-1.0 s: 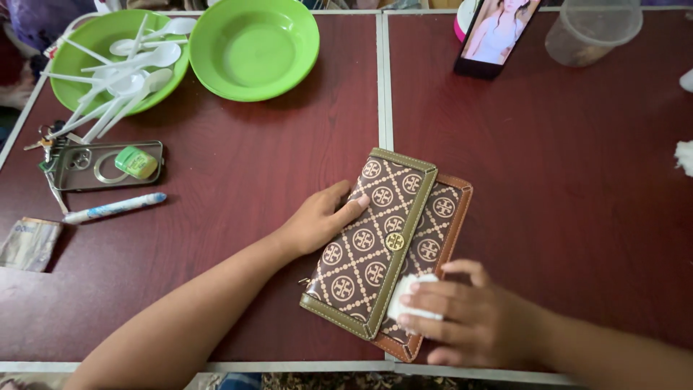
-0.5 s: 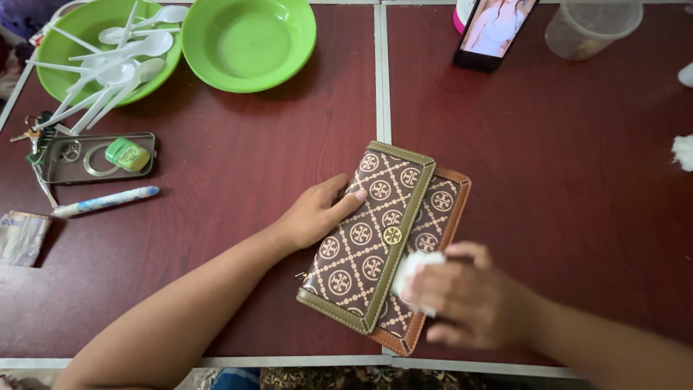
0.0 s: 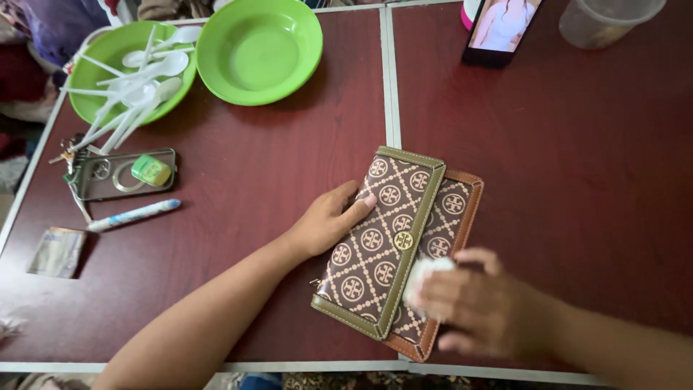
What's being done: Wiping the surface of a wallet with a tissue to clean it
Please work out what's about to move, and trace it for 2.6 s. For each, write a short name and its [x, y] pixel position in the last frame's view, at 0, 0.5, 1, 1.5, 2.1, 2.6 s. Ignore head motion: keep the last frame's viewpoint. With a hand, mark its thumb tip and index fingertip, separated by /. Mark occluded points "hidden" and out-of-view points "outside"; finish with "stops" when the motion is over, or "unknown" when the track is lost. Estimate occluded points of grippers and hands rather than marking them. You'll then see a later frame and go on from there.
crumpled white tissue: [429, 283] [425, 286] [440, 252] [445, 239] stops
right hand: [441, 336]/[419, 300] [439, 342]/[417, 305] [448, 306]/[426, 270] [449, 297]/[428, 258] [448, 303]/[427, 261] [451, 292]/[434, 260]

